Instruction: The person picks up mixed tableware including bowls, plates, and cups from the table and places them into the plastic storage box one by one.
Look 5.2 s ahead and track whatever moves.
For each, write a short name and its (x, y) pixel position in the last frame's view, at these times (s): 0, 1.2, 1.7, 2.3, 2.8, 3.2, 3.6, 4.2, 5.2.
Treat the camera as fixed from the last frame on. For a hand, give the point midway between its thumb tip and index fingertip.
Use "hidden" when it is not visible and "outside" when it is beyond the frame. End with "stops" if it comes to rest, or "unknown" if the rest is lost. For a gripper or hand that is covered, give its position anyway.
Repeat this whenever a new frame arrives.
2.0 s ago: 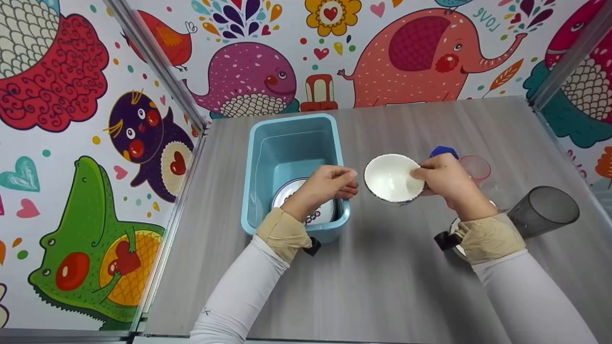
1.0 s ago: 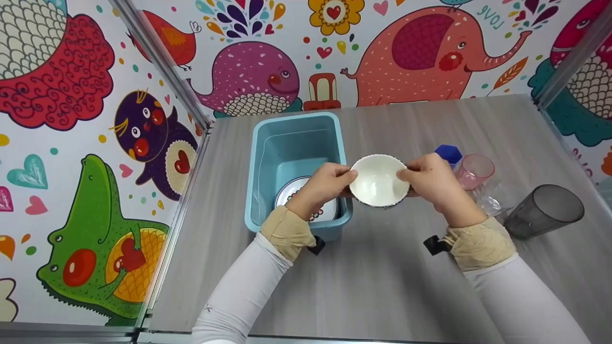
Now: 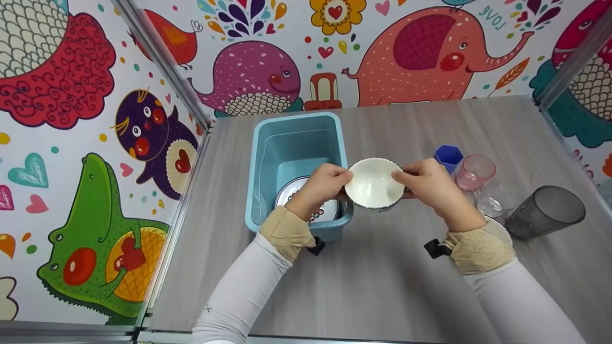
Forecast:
white bowl with dark patterned outside: (375, 183) (342, 179) (325, 180) (314, 180) (311, 182) (309, 186) (307, 190) (306, 195) (305, 197)
left hand: (356, 183) (326, 176) (312, 170) (307, 166) (305, 167) (306, 171) (305, 173) (304, 179) (303, 183)
right hand: (390, 179) (403, 179) (406, 184) (411, 187) (414, 189) (415, 191) (415, 192) (419, 194) (445, 201)

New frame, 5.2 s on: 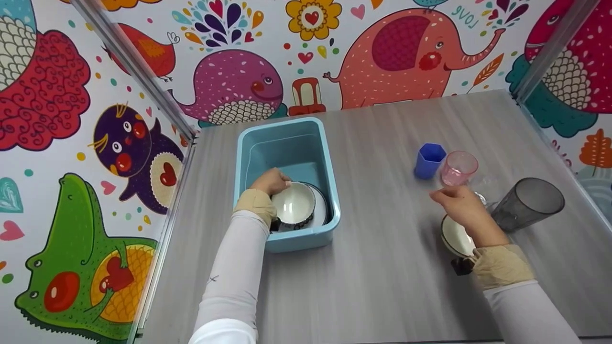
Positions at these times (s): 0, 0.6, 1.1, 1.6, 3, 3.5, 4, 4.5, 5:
white bowl with dark rim: (462, 235) (462, 235) (462, 235) (462, 235) (467, 234) (462, 234) (453, 227) (447, 225) (432, 214)
left hand: (291, 189) (288, 189) (288, 189) (289, 175) (300, 159) (301, 161) (305, 161) (320, 165) (330, 171)
right hand: (431, 199) (443, 197) (458, 200) (469, 204) (470, 222) (470, 223) (466, 219) (460, 216) (447, 208)

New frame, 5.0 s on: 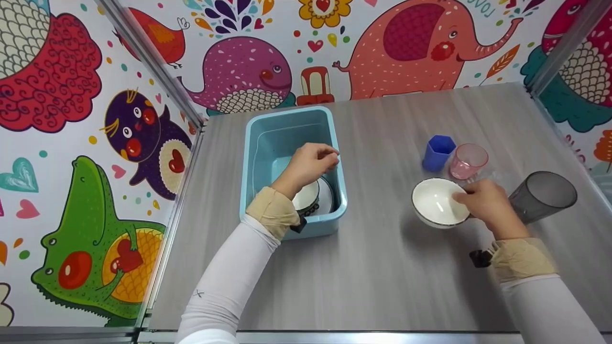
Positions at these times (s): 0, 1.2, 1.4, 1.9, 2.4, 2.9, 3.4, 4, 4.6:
white bowl with dark rim: (441, 203) (424, 200) (422, 199) (417, 196) (412, 194) (407, 193) (403, 193) (398, 193) (388, 187)
left hand: (338, 160) (362, 174) (367, 177) (376, 185) (385, 191) (387, 194) (385, 193) (380, 190) (369, 185)
right hand: (454, 201) (441, 198) (440, 198) (437, 195) (431, 192) (424, 192) (422, 192) (417, 190) (416, 184)

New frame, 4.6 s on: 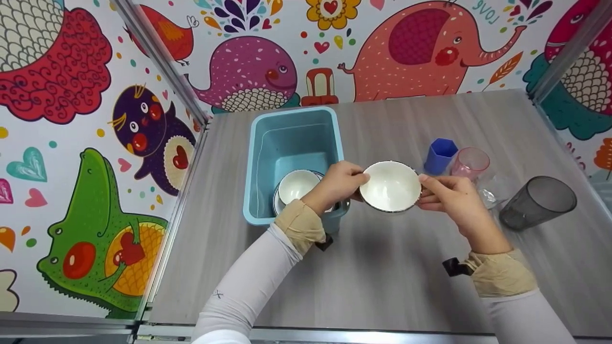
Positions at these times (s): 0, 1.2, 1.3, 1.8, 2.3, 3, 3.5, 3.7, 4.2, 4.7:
white bowl with dark rim: (390, 186) (344, 174) (340, 172) (318, 175) (306, 176) (302, 174) (297, 172) (299, 176) (299, 180) (299, 184)
left hand: (372, 184) (330, 170) (325, 168) (306, 165) (295, 164) (291, 163) (287, 162) (289, 165) (290, 166) (292, 168)
right hand: (418, 185) (388, 200) (383, 200) (360, 203) (341, 205) stops

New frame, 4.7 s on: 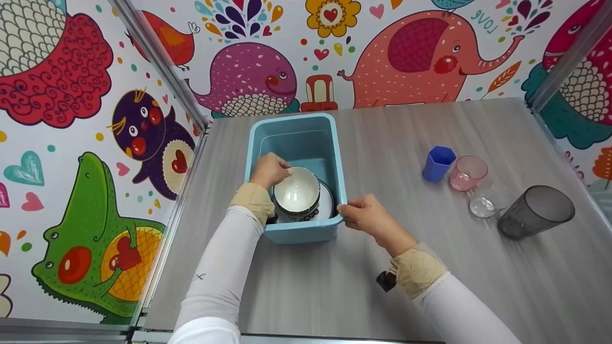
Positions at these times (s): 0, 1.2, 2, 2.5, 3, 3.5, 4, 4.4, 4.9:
left hand: (290, 174) (291, 179) (295, 169) (302, 159) (318, 159) (329, 164) (338, 175) (343, 179) unknown
right hand: (336, 216) (336, 216) (336, 212) (341, 209) (362, 203) (378, 200) (398, 194) (417, 189) (437, 188)

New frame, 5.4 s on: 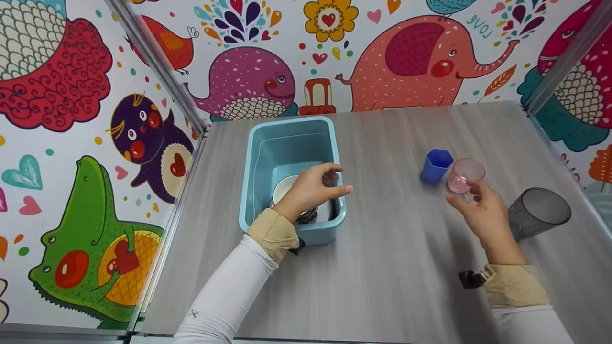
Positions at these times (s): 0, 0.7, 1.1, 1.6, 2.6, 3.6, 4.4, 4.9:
right hand: (457, 191) (478, 197) (490, 192) (510, 184) (542, 197) (546, 207) (546, 211) (544, 213)

